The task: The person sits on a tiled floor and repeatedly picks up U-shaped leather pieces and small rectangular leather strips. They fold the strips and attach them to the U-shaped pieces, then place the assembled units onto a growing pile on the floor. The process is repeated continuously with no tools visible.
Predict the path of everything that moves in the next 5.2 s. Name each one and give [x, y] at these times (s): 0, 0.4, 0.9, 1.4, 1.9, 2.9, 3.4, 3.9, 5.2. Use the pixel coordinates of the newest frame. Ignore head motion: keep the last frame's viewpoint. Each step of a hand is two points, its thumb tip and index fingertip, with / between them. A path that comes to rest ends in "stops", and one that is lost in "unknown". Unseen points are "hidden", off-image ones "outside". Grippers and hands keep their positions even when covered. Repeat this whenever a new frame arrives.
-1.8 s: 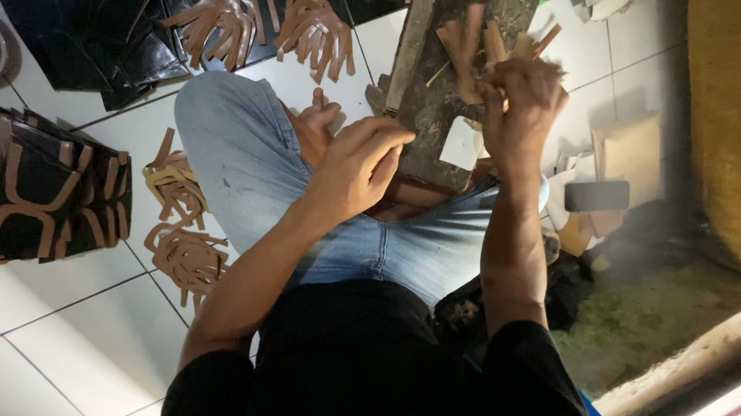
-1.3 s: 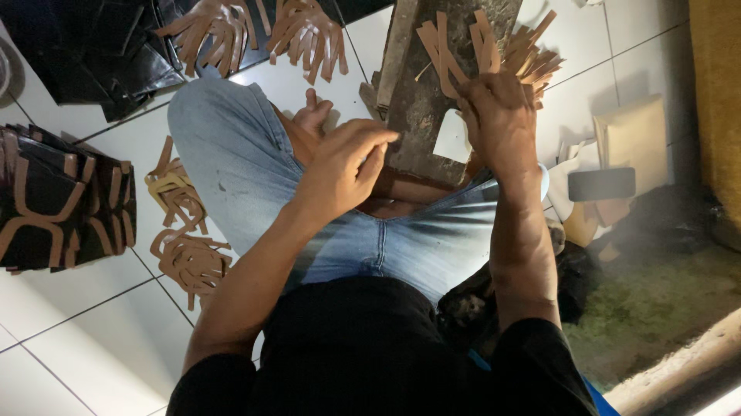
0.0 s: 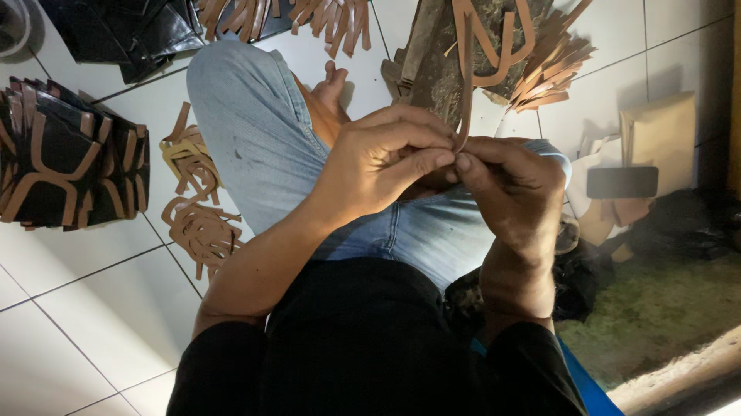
U-shaped brown leather piece: [465, 83] [453, 106] [426, 115] [120, 190] [118, 224] [145, 250] hidden hidden hidden
U-shaped brown leather piece: [507, 49] [507, 49] [507, 49] [507, 49] [507, 49] [507, 49] [512, 50] [516, 50] [470, 109]
left hand: [443, 160]/[449, 147] [440, 161]/[438, 147] [415, 170]/[407, 157] [125, 190]/[110, 191] [87, 210]/[75, 200] [165, 264]/[155, 251] [159, 228]/[157, 218] [348, 140]/[360, 122] [448, 153]/[449, 133]
right hand: [459, 161]/[458, 144] [451, 159]/[454, 143] [448, 161]/[449, 154] [553, 103]/[551, 107] [301, 155]/[301, 143] [83, 218]/[86, 205] [375, 53]/[374, 43] [493, 94]/[501, 83] [465, 150]/[468, 136]

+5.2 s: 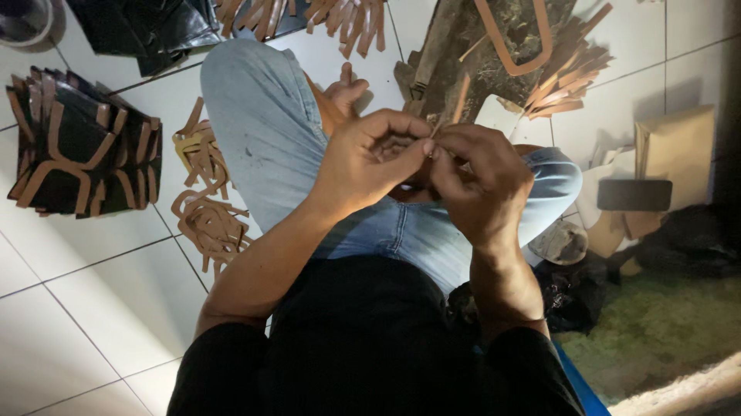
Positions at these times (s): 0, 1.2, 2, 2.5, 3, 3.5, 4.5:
U-shaped brown leather piece: [452, 113] [117, 239] hidden hidden hidden hidden hidden
U-shaped brown leather piece: [518, 52] [518, 52] [518, 52] [521, 48] [452, 123] [461, 105] [470, 129]
left hand: [424, 153]/[426, 134] [51, 294]/[38, 285] [109, 187]/[103, 170] [386, 138]/[395, 123] [455, 136]/[461, 117] [456, 150]/[461, 130] [444, 165]/[444, 137]
right hand: [440, 150]/[442, 137] [140, 230]/[124, 219] [522, 76]/[529, 59] [533, 61]/[538, 49] [470, 137]/[468, 120] [467, 145]/[476, 130] [454, 163]/[478, 145]

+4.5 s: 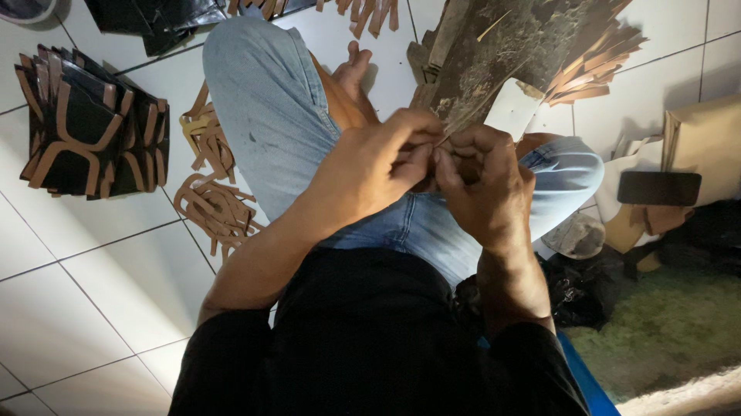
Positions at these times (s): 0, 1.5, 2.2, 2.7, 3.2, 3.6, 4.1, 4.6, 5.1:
U-shaped brown leather piece: [465, 118] [415, 139] [369, 100] [308, 124] [260, 123] [250, 124] [70, 251] [146, 231] [169, 201]
left hand: [427, 156]/[428, 127] [383, 140]/[386, 140] [351, 157]/[355, 147] [239, 190]/[240, 183] [235, 193]/[233, 179] [233, 189]/[224, 182] [60, 254]/[57, 250] [121, 242]/[121, 231] [150, 209]/[149, 202]
right hand: [440, 154]/[465, 136] [481, 155]/[494, 146] [366, 154]/[369, 140] [305, 154]/[302, 149] [266, 169]/[264, 159] [239, 180]/[228, 173] [226, 162]/[216, 157] [157, 178]/[153, 155] [192, 180]/[172, 141]

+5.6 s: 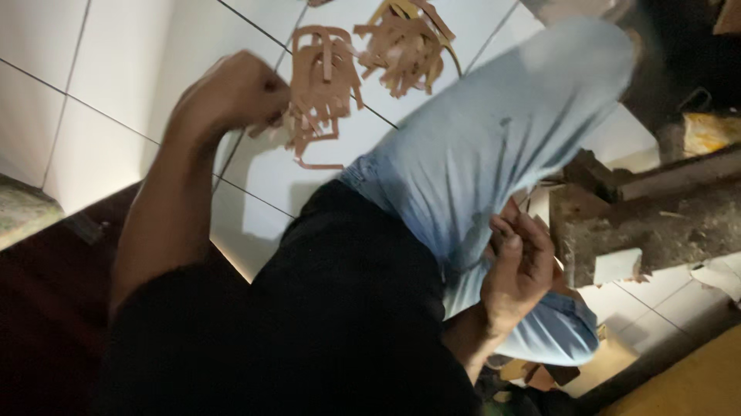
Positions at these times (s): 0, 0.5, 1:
left hand: [280, 96]/[277, 104] outside outside
right hand: [514, 237]/[525, 218] [537, 282]/[543, 271] [564, 316]/[571, 319]

